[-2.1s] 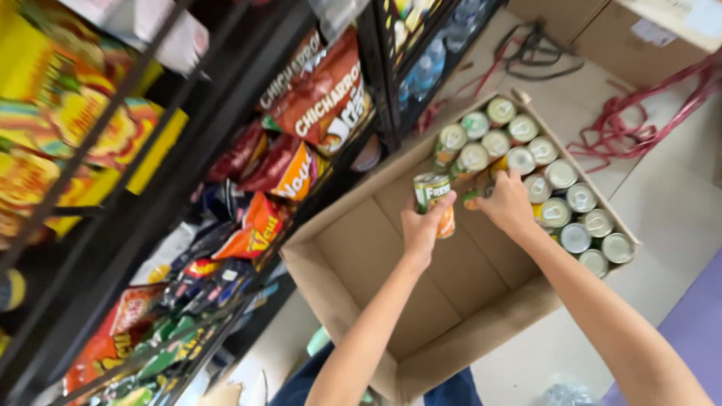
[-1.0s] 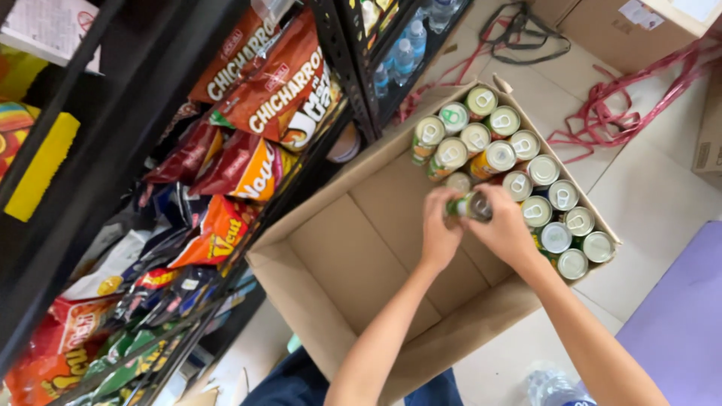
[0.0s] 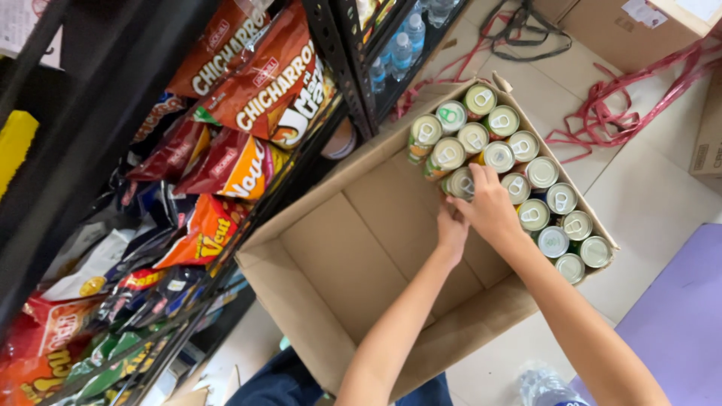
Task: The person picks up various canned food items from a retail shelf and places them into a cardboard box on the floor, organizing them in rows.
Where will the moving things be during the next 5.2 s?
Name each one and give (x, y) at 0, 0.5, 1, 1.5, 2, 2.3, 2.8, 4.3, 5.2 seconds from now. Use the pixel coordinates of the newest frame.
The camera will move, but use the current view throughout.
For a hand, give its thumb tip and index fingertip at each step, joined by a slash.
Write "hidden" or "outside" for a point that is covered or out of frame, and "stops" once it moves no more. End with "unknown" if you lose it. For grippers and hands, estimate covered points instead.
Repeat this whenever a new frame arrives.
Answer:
green Fresca can: (446, 197) (446, 199) (429, 186) stops
left hand: (466, 204)/(450, 185) (466, 211)/(448, 183) (431, 218)/(406, 198) (419, 156)/(407, 138) unknown
right hand: (452, 200)/(473, 163) (463, 206)/(478, 167) (504, 202)/(504, 178) (518, 216)/(540, 161) unknown

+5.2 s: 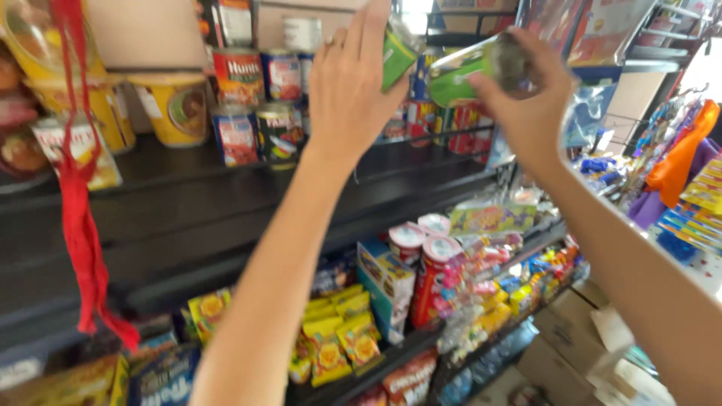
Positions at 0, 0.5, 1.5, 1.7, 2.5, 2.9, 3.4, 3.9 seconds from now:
green Fresca can: (396, 54) (455, 271) outside outside outside outside outside outside
green Fresca can: (468, 77) (536, 297) outside outside outside outside outside outside
left hand: (405, 76)/outside (463, 255)/(459, 234) outside outside outside outside outside outside
right hand: (473, 82)/(507, 36) (535, 255)/(547, 254) outside outside outside outside outside outside

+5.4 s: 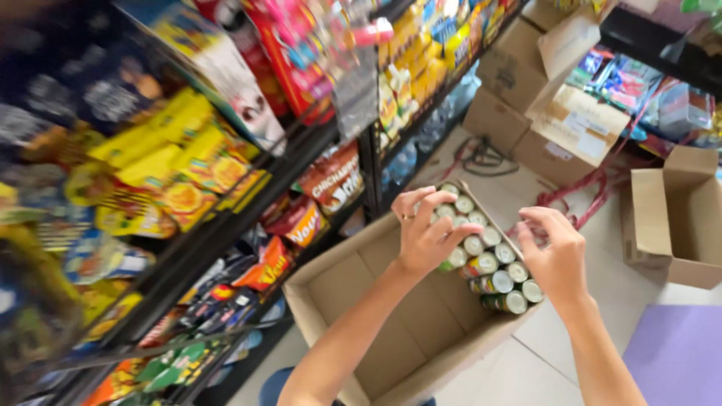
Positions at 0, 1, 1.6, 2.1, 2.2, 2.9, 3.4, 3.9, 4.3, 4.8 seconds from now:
left hand: (481, 229)/(447, 230) outside unknown
right hand: (523, 225)/(525, 212) outside unknown

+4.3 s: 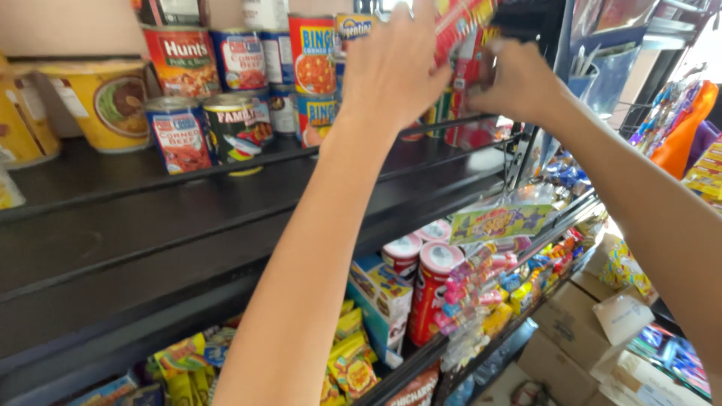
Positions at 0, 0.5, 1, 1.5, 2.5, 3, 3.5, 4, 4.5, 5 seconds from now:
red Mega sardines can: (460, 20) (503, 152) (555, 314) outside outside outside outside outside stops
red Mega sardines can: (485, 96) (547, 181) (622, 285) outside outside outside outside outside outside outside

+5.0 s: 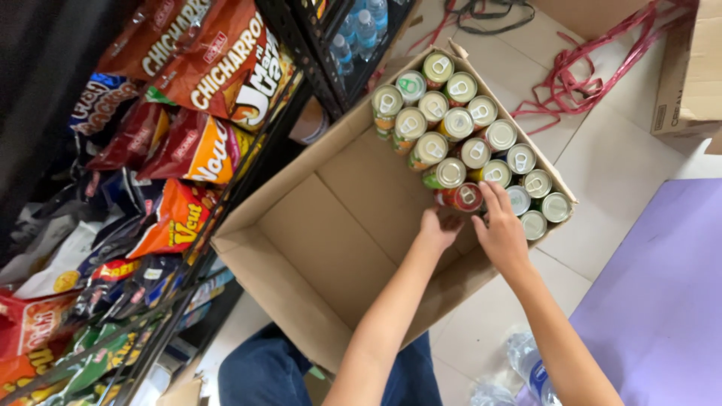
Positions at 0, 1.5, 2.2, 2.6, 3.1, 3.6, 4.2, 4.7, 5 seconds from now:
red Mega sardines can: (464, 197) (445, 201) stops

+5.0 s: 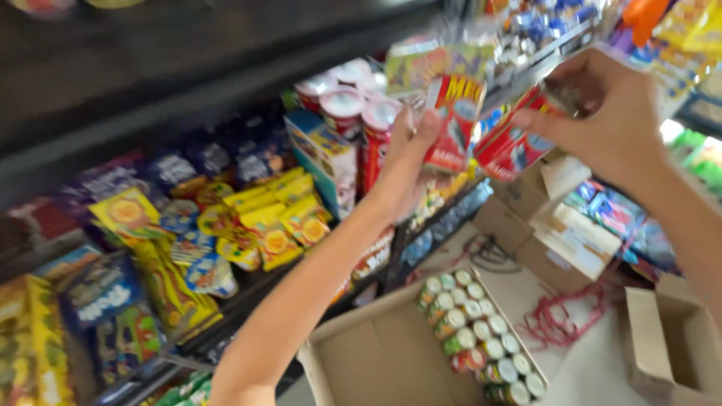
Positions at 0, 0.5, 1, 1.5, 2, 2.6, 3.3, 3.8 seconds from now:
red Mega sardines can: (453, 122) (477, 269) (455, 332) (445, 346) (450, 362) (495, 376) (487, 363) (487, 363)
red Mega sardines can: (523, 135) (512, 289) (492, 359) (475, 368) (475, 365) (482, 357) (474, 373) (473, 369)
left hand: (435, 110)/(433, 89) (470, 252)/(478, 252) (465, 320)/(459, 316) (458, 350)/(444, 330) (463, 365)/(450, 344) (470, 376)/(469, 362) (463, 360)/(476, 358) (468, 359)/(480, 356)
right hand: (523, 120)/(549, 82) (502, 262)/(510, 259) (482, 345)/(496, 339) (472, 371)/(482, 361) (473, 364)/(483, 348) (487, 372)/(499, 357) (480, 363)/(491, 343) (490, 371)/(493, 343)

